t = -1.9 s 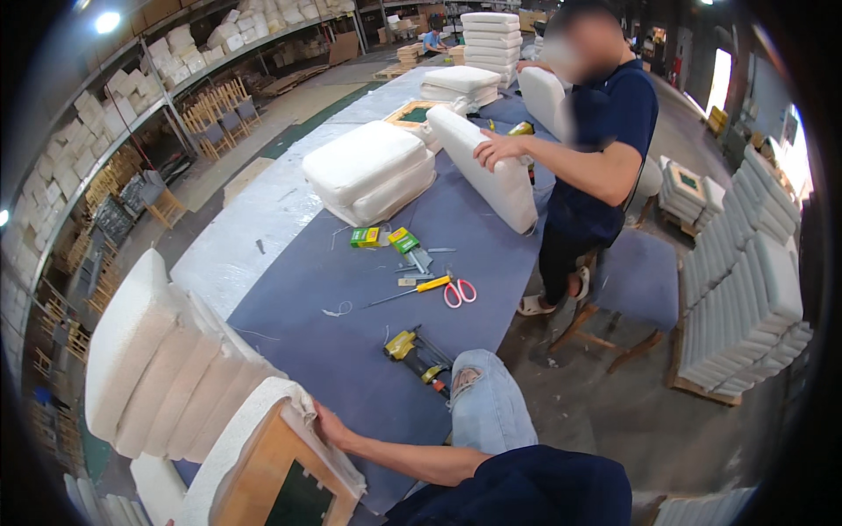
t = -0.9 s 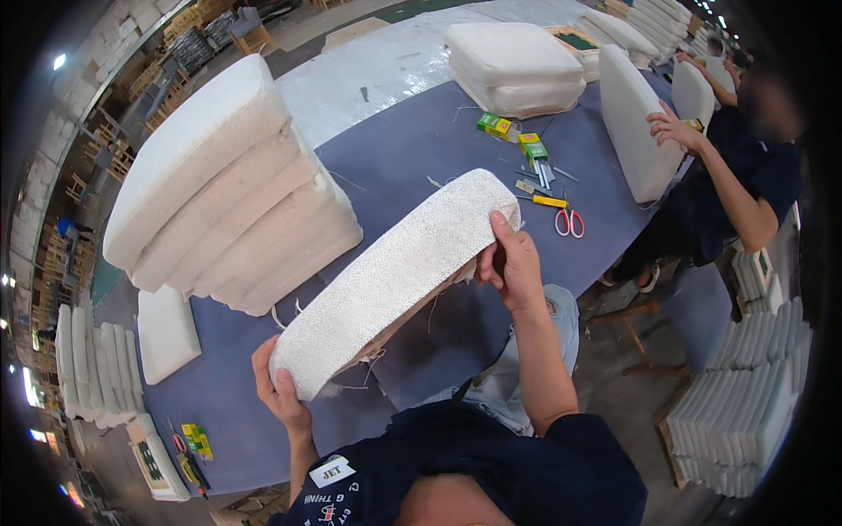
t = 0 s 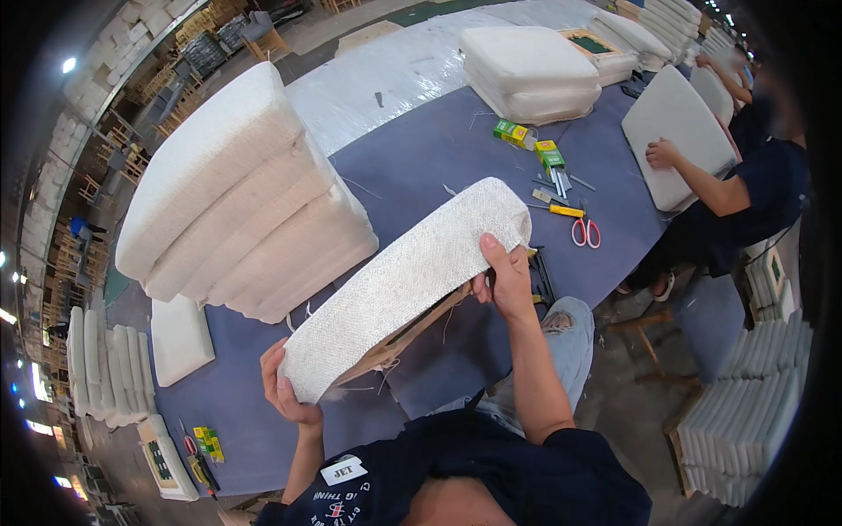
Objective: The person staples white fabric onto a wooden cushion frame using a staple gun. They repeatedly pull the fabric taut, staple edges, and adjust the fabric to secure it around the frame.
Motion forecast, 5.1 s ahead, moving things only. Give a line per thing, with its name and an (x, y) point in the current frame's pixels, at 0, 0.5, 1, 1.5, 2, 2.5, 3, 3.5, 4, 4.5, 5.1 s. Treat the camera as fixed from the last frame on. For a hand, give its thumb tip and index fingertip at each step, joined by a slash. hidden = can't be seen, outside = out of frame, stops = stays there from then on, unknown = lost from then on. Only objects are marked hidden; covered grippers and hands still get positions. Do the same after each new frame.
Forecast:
white fabric cushion with wooden frame and green webbing: (405, 289) (401, 285) (397, 285) (421, 262) (413, 301) (401, 288) (396, 296) (392, 295) (399, 309) (402, 312) (395, 306)
right hand: (487, 234)/(475, 270) (481, 223)/(468, 256) (474, 210)/(462, 256) (469, 207)/(452, 248) (542, 358)/(550, 343) (545, 413)/(556, 399) (534, 436)/(519, 420) (520, 408)/(522, 397) (534, 453)/(544, 442) (522, 445)/(543, 440) (530, 456)/(547, 448)

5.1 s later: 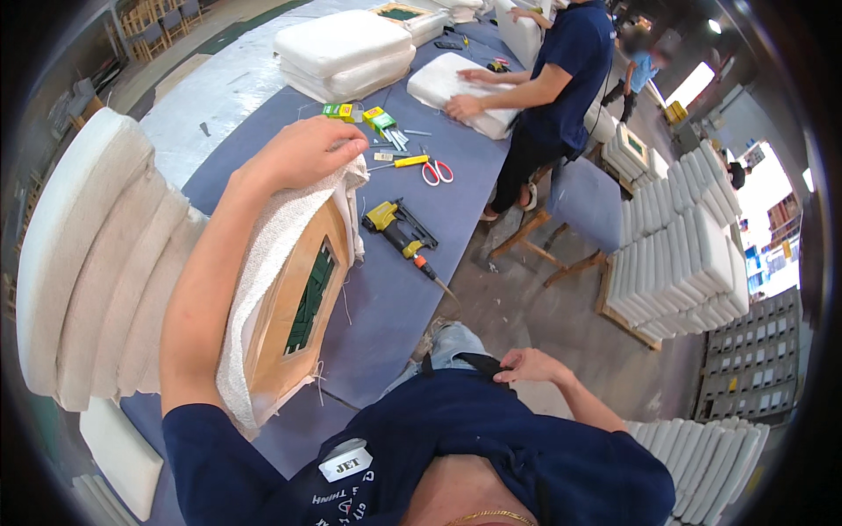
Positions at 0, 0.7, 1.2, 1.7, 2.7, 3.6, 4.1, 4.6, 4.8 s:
white fabric cushion with wooden frame and green webbing: (292, 292) (294, 291) (304, 288) (301, 292) (285, 270) (273, 209) (280, 238) (306, 276) (311, 280)
black smartphone: (484, 366) (487, 361) (489, 339) (489, 349) hidden hidden hidden hidden hidden
small beige measuring strip: (383, 156) (383, 156) (383, 156) (383, 156) (383, 156) (382, 165) (388, 223) (411, 265) hidden
left hand: (358, 145)/(357, 143) (359, 144)/(355, 140) (362, 140)/(358, 141) (365, 146)/(361, 143) (315, 142)/(317, 144) (293, 139)/(299, 137) (300, 141)/(308, 136) (339, 156)/(345, 158) (336, 157)/(340, 160)
right hand: (497, 380)/(506, 367) (496, 366)/(506, 361) (490, 325)/(496, 336) (495, 338)/(498, 344) (461, 312)/(460, 301) (387, 164)/(387, 163) (387, 214)/(386, 222) (408, 263)/(403, 256) (409, 277)/(403, 276)

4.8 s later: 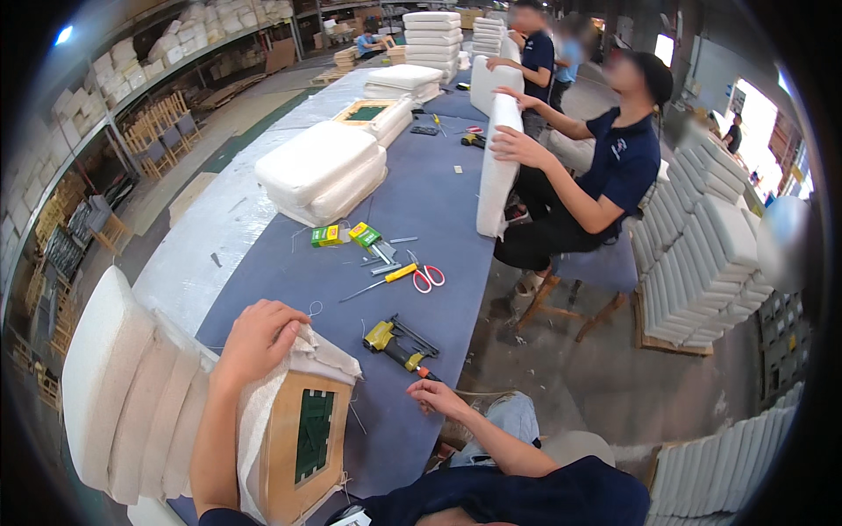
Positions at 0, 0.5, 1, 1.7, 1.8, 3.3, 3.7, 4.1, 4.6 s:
white fabric cushion with wooden frame and green webbing: (296, 427) (290, 434) (277, 424) (306, 415) (310, 418) (283, 443) (281, 442) (279, 443) (286, 437)
small beige measuring strip: hidden hidden hidden hidden hidden (323, 362) (326, 362) (320, 358) (298, 353)
left hand: (295, 324)/(302, 322) (294, 299)/(288, 276) (247, 320)/(250, 316) (337, 379)/(293, 304) (337, 380)/(292, 305) (346, 379)/(273, 319) (340, 382)/(283, 317) (333, 382)/(273, 316) (325, 374)/(256, 315)
right hand: (411, 390)/(407, 389) (306, 340)/(310, 364) (269, 341)/(287, 365) (338, 386)/(339, 396) (353, 393)/(354, 392) (335, 365)/(312, 345) (331, 362)/(309, 342) (330, 364)/(306, 342) (315, 358)/(295, 337)

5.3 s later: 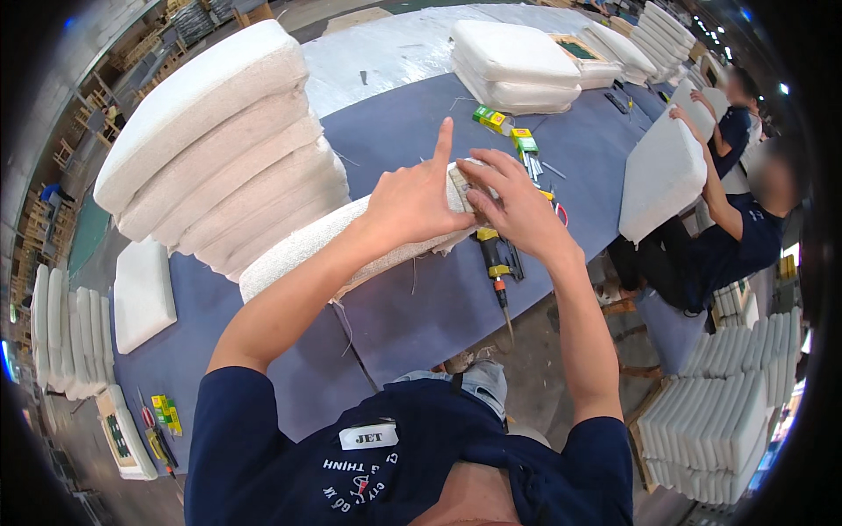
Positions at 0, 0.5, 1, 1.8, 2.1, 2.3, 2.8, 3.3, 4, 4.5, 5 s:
white fabric cushion with wooden frame and green webbing: (353, 239) (388, 229) (395, 230) (394, 221) (387, 208) (388, 200) (365, 207) (368, 208) (379, 213) (405, 219) (400, 227)
yellow and black pneumatic staple gun: (496, 255) (496, 255) (496, 255) (496, 255) (494, 245) (497, 244) (510, 217) (493, 206) (468, 214) (506, 255) (494, 274)
small beige measuring strip: (460, 187) (457, 175) (452, 167) (528, 132) (513, 236) stops
left hand: (475, 220)/(439, 123) (458, 208)/(448, 129) (446, 198)/(451, 129) (455, 199)/(454, 136) (452, 164)/(442, 108) (446, 146)/(435, 98) (437, 157)/(438, 105) (433, 166)/(449, 112) (417, 173)/(440, 109) (487, 175)/(514, 154) (426, 130)/(437, 113)
right hand: (474, 197)/(465, 168) (517, 184)/(517, 171) (458, 200)/(457, 202) (514, 146)/(515, 146) (490, 239)/(506, 232) (480, 272)/(497, 250) (494, 230)/(507, 220) (459, 216)/(464, 207) (440, 225)/(450, 212) (486, 263)/(491, 253) (481, 277)/(486, 267)

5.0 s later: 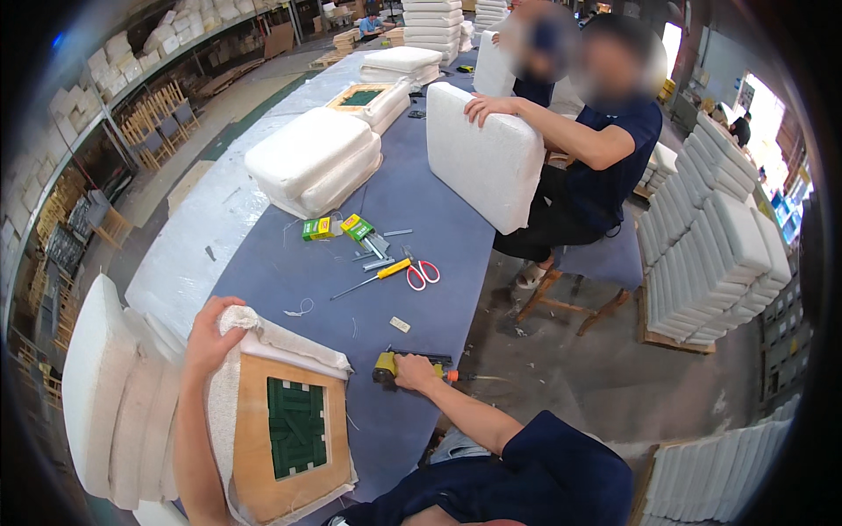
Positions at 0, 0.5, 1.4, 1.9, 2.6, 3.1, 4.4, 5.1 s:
white fabric cushion with wooden frame and green webbing: (283, 421) (269, 426) (287, 419) (299, 416) (273, 423) (276, 429) (278, 447) (283, 430)
yellow and black pneumatic staple gun: (405, 368) (404, 355) (410, 380) (405, 374) (350, 407) (326, 411) (389, 422) (338, 440)
left hand: (243, 332)/(242, 308) (247, 322)/(241, 304) (274, 341)/(267, 307) (293, 344)/(285, 311) (243, 331)/(244, 325) (258, 338)/(239, 317) (287, 397)/(265, 350) (271, 336)/(269, 315)
right hand: (400, 375)/(399, 362) (402, 366)/(403, 357) (409, 387)/(404, 374) (404, 383)/(396, 372) (355, 415)/(352, 398) (333, 413)/(328, 395) (378, 430)/(378, 403) (348, 433)/(339, 413)

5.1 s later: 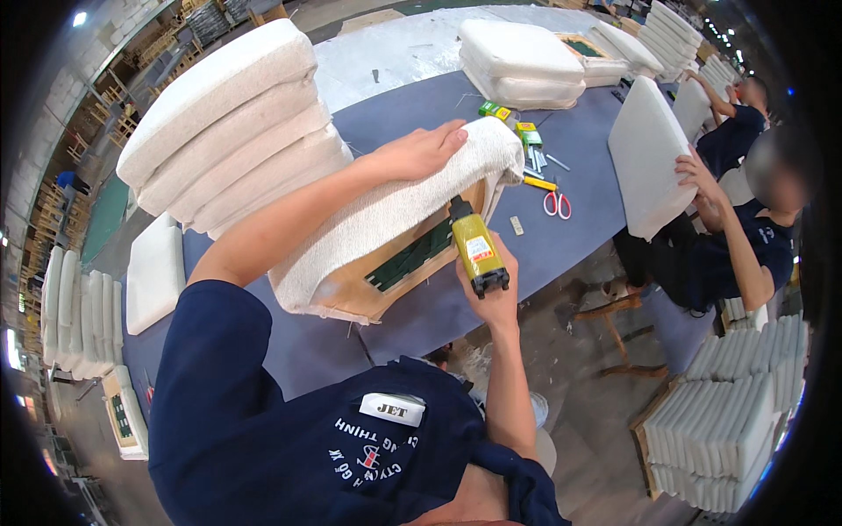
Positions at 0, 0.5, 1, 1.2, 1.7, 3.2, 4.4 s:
white fabric cushion with wooden frame and green webbing: (392, 224) (404, 234) (416, 230) (416, 227) (386, 222) (382, 222) (395, 226)
yellow and black pneumatic staple gun: (476, 247) (521, 233) (475, 290) (471, 306) (449, 245) (462, 232) (455, 232)
left hand: (466, 136)/(459, 127) (463, 180)/(470, 136) (454, 184)/(462, 131) (454, 190)/(464, 130) (449, 126)/(442, 117) (424, 173)/(434, 125) (403, 195)/(437, 153)
right hand: (460, 261)/(468, 237) (487, 240)/(493, 231) (465, 295)/(472, 292) (460, 309)/(469, 306) (434, 264)/(442, 241) (437, 250)/(446, 230) (428, 251)/(441, 233)

